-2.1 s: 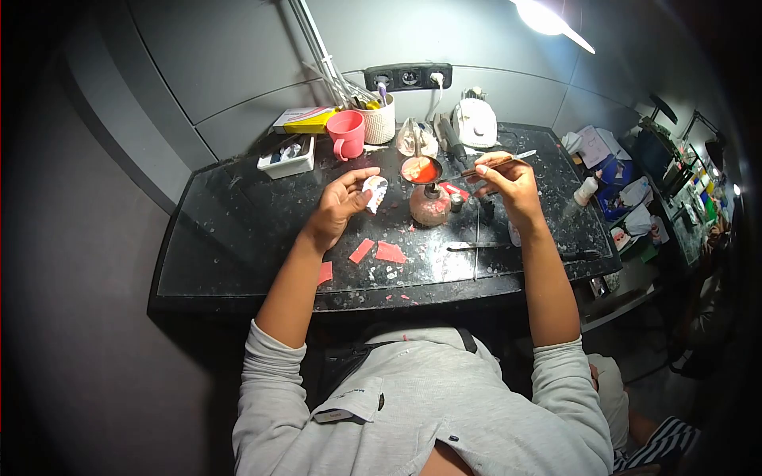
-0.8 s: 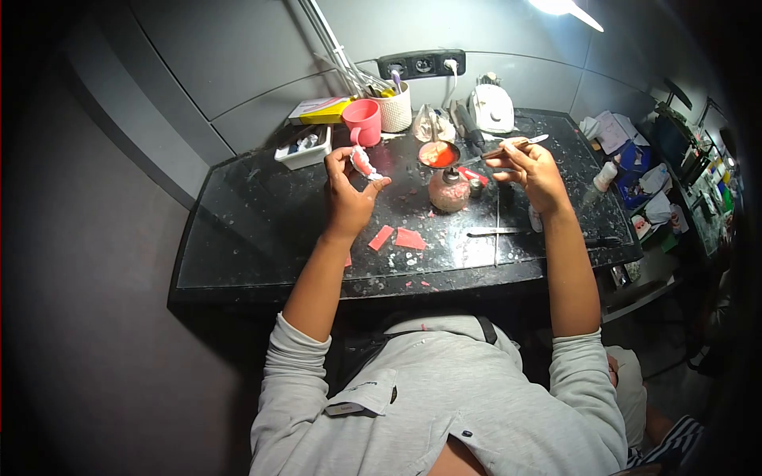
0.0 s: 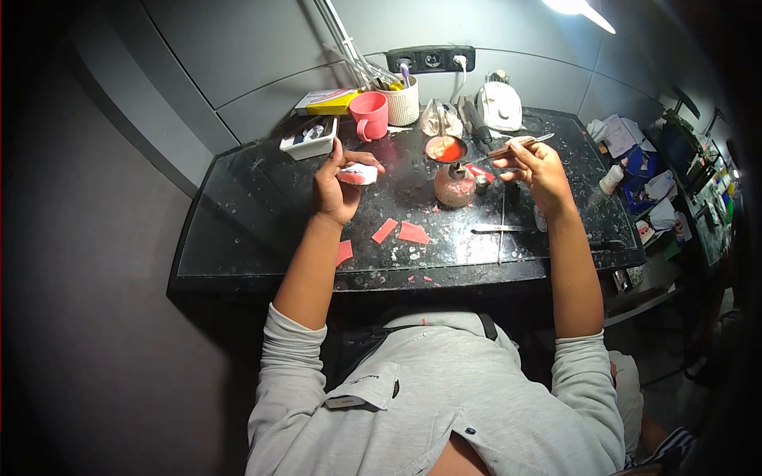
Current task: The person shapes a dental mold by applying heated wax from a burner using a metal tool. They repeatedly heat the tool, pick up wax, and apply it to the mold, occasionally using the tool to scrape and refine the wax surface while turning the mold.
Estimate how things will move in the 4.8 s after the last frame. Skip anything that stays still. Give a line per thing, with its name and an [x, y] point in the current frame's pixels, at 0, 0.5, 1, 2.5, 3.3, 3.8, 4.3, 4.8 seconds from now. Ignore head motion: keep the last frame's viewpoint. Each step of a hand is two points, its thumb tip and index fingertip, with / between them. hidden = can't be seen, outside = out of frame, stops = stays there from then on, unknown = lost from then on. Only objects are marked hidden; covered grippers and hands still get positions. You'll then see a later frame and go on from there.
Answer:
white dental mold with pink wax: [357, 174] [361, 179] [356, 170] [396, 190] [413, 214] [412, 206] stops
metal wax knife with brown handle: [508, 149] [508, 150] [510, 149] [504, 155] [476, 176] stops
left hand: [326, 137]/[370, 159] [327, 139]/[372, 159] [322, 141]/[359, 149] [377, 154]/[416, 178] [400, 173]/[431, 210] [395, 177]/[422, 210] [394, 176]/[424, 209] [405, 185]/[414, 200]
right hand: [513, 137]/[504, 144] [512, 139]/[503, 144] [514, 139]/[506, 144] [515, 154]/[507, 144] [479, 177]/[471, 166] [476, 170]/[468, 163] [470, 174]/[463, 167] [470, 172]/[466, 167]

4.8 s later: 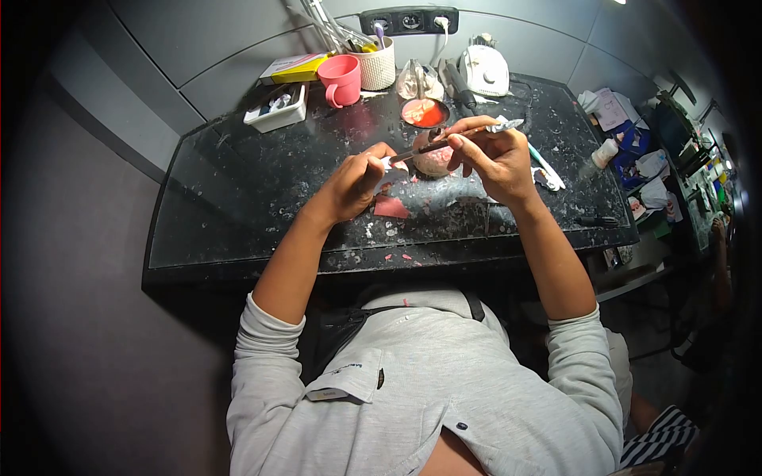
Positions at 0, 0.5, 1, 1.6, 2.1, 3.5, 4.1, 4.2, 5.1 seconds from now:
white dental mold with pink wax: [391, 173] [388, 165] [380, 156] [394, 150] [400, 157] stops
metal wax knife with brown handle: [456, 139] [462, 136] [506, 113] [503, 114] [479, 128] [505, 114] [478, 130] [475, 131] [502, 114]
left hand: [377, 155]/[390, 170] [401, 180]/[392, 154] [368, 135]/[389, 145] [405, 163]/[395, 130] [410, 169]/[407, 139] [408, 176]/[399, 127] stops
right hand: [454, 139]/[449, 133] [457, 133]/[453, 130] [500, 102]/[497, 104] [499, 106]/[498, 103] [480, 124]/[475, 117] [505, 108]/[503, 103] [480, 126]/[472, 120] [474, 129]/[468, 123] [500, 106]/[498, 101]

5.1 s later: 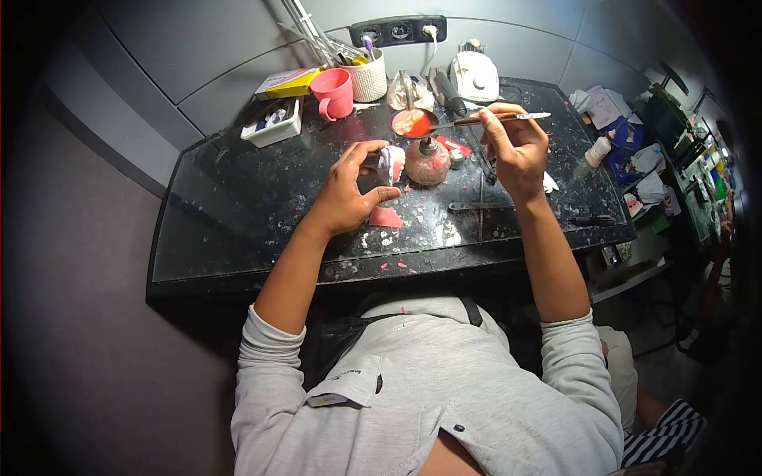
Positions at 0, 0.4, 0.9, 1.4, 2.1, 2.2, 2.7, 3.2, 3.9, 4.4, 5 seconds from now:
metal wax knife with brown handle: [488, 120] [464, 138] [460, 142] [485, 120] [465, 136] [465, 137] [468, 136] [497, 123] [462, 140] stops
right hand: [486, 113]/[484, 107] [464, 134]/[459, 128] [457, 139]/[454, 136] [482, 115]/[478, 110] [466, 131]/[460, 126] [466, 132]/[460, 128] [467, 130]/[462, 126] [492, 115]/[490, 112] [455, 137]/[452, 131] [466, 135]/[460, 132] [468, 133]/[462, 124]

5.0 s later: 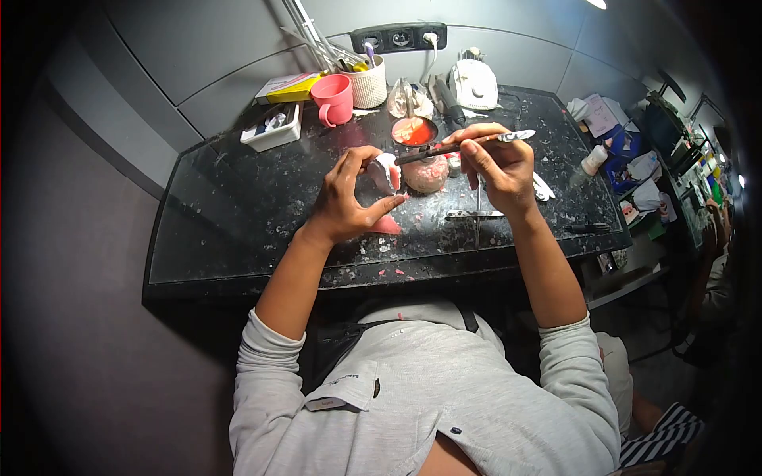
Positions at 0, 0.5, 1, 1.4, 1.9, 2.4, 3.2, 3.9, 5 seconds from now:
white dental mold with pink wax: [385, 174] [387, 175] [388, 173] [390, 174] [385, 172] [379, 169] [371, 182] stops
metal wax knife with brown handle: [464, 145] [460, 146] [488, 128] [462, 143] [464, 142] [497, 129] [460, 151] [482, 131] [459, 154]
right hand: [468, 142]/[461, 133] [461, 144]/[455, 135] [487, 122]/[486, 117] [469, 136]/[461, 131] [469, 137]/[461, 132] [485, 122]/[483, 125] [465, 145]/[458, 138] [482, 126]/[479, 122] [457, 152]/[451, 147]

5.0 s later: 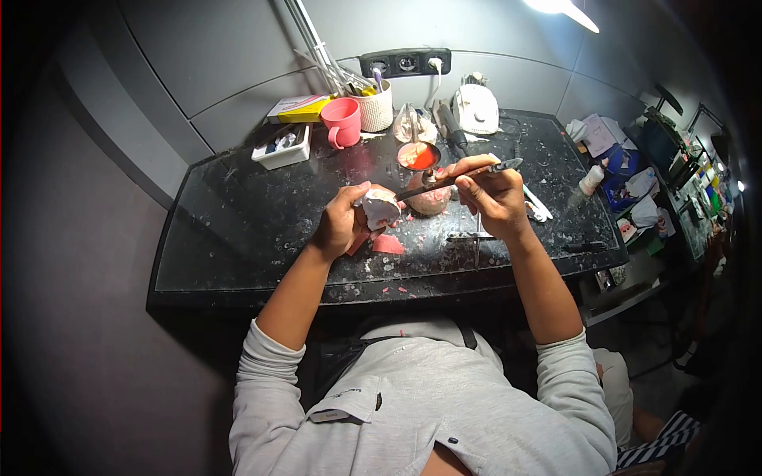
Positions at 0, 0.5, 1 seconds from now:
metal wax knife with brown handle: [460, 178] [484, 155] [458, 177]
left hand: [359, 179]/[392, 192] [364, 179]/[395, 207] [363, 176]/[391, 201]
right hand: [458, 177]/[453, 172] [483, 149]/[480, 145] [463, 175]/[455, 168]

